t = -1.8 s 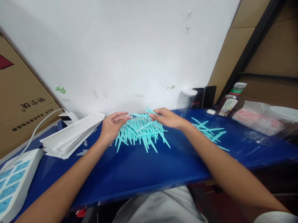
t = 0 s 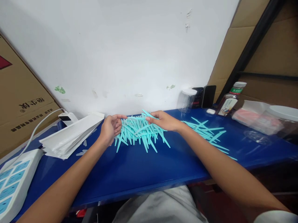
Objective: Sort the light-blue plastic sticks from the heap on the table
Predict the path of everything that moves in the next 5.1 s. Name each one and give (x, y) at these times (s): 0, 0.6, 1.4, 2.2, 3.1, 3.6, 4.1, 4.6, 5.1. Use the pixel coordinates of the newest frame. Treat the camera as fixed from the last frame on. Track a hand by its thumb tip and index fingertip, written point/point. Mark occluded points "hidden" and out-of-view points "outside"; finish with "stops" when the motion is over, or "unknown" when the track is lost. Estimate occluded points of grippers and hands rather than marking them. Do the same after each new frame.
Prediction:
bunch of light-blue plastic sticks: (148, 118) (148, 118) (148, 118) (145, 124) (144, 127) (144, 126) (147, 121) (139, 136) (140, 141)
left hand: (120, 117)/(127, 118) (131, 118)/(133, 124) (134, 122)/(135, 120) (132, 120)/(131, 117) (134, 123)/(133, 120) (127, 113)/(130, 121) (110, 111)/(114, 120) (96, 100)/(102, 112) (107, 89)/(115, 109)
right hand: (146, 118)/(151, 125) (146, 117)/(151, 124) (147, 117)/(151, 123) (143, 127)/(150, 132) (143, 133)/(152, 135) (142, 131)/(149, 135) (144, 122)/(148, 127) (137, 140)/(142, 144) (140, 138)/(146, 147)

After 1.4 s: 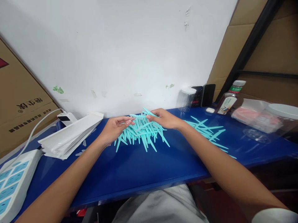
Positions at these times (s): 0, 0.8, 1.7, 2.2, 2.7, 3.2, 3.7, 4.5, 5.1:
bunch of light-blue plastic sticks: (147, 117) (144, 123) (144, 126) (143, 126) (146, 120) (138, 136) (140, 140) (138, 136) (141, 129)
left hand: (133, 122)/(134, 120) (131, 120)/(130, 116) (133, 122)/(133, 119) (126, 113)/(130, 121) (109, 111)/(113, 120) (95, 100)/(101, 112) (105, 88)/(114, 109) (125, 101)/(120, 115) (134, 125)/(133, 125)
right hand: (147, 116)/(151, 123) (143, 127)/(149, 131) (143, 132)/(151, 135) (141, 131)/(149, 135) (143, 121)/(147, 127) (136, 139)/(142, 143) (139, 137)/(145, 146) (137, 136)/(143, 141) (140, 130)/(145, 134)

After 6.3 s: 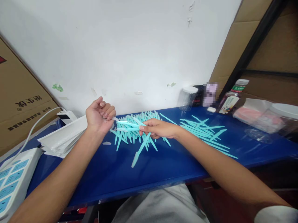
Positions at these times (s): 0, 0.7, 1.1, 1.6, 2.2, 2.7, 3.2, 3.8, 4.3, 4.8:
bunch of light-blue plastic sticks: (139, 130) (137, 130) (138, 129) (140, 125) (142, 130) (143, 122) hidden hidden hidden hidden
left hand: (103, 98)/(100, 107) (114, 102)/(113, 108) (109, 101)/(110, 106) (131, 107)/(126, 117) (131, 108)/(135, 118) (109, 99)/(116, 111) (111, 101)/(118, 112) unknown
right hand: (140, 128)/(142, 136) (138, 130)/(141, 136) (139, 126)/(142, 134) (141, 124)/(144, 131) (140, 130)/(142, 137) (146, 117)/(148, 122) (149, 118)/(147, 117) (128, 142)/(127, 136) (133, 138)/(129, 136) (134, 132)/(133, 135)

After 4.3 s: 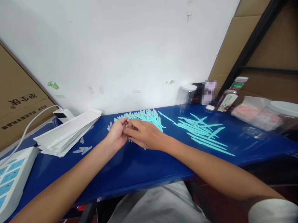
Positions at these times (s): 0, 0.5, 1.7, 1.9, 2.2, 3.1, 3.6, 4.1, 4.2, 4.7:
bunch of light-blue plastic sticks: hidden hidden hidden hidden hidden hidden hidden (187, 116) (186, 114) (163, 106)
right hand: (130, 137)/(126, 135) (132, 131)/(131, 134) (151, 111)/(153, 114) (146, 115)/(145, 116) (147, 113)/(144, 112) (146, 111)/(145, 113) (184, 121)/(185, 117) (187, 118)/(190, 118) (184, 115)/(189, 116) (157, 105)/(162, 105)

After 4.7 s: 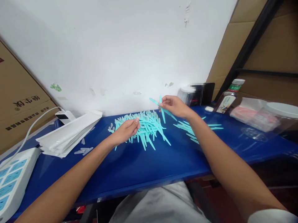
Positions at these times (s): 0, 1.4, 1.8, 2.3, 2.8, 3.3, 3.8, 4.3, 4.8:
bunch of light-blue plastic sticks: (162, 107) (153, 116) (153, 117) (152, 120) (146, 124) (143, 131) (143, 136) (144, 131) (144, 130)
left hand: (142, 119)/(138, 130) (138, 120)/(136, 117) (139, 121)/(139, 119) (142, 125)/(143, 122) (131, 119)/(135, 119) (135, 120)/(135, 119) (135, 116)/(135, 119) (138, 116)/(140, 117) (135, 115)/(133, 113)
right hand: (157, 107)/(162, 106) (152, 117)/(154, 117) (153, 119)/(153, 118) (150, 122)/(151, 120) (147, 127)/(146, 127) (143, 133)/(145, 134) (141, 136)/(145, 137) (143, 132)/(148, 133) (142, 131)/(147, 131)

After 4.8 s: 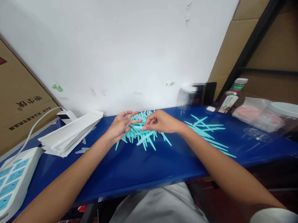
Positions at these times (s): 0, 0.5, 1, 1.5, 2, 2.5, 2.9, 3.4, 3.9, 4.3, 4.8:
bunch of light-blue plastic sticks: (144, 130) (145, 129) (144, 125) (144, 127) (143, 128) (143, 127) (143, 133) (141, 140) (145, 118) hidden hidden
left hand: (136, 115)/(133, 113) (137, 120)/(139, 112) (133, 115)/(138, 110) (134, 115)/(141, 112) (135, 113)/(138, 112) (137, 114)/(139, 110) (136, 113)/(139, 112) (131, 112)/(130, 115) (123, 122)/(123, 113) (133, 119)/(128, 111) (140, 118)/(133, 113)
right hand: (142, 131)/(147, 131) (141, 126)/(153, 130) (139, 122)/(148, 125) (139, 123)/(149, 126) (138, 125)/(151, 128) (137, 123)/(150, 128) (135, 129)/(149, 132) (129, 136)/(144, 138) (148, 114)/(150, 118) (151, 117)/(148, 115) (148, 113)/(146, 114)

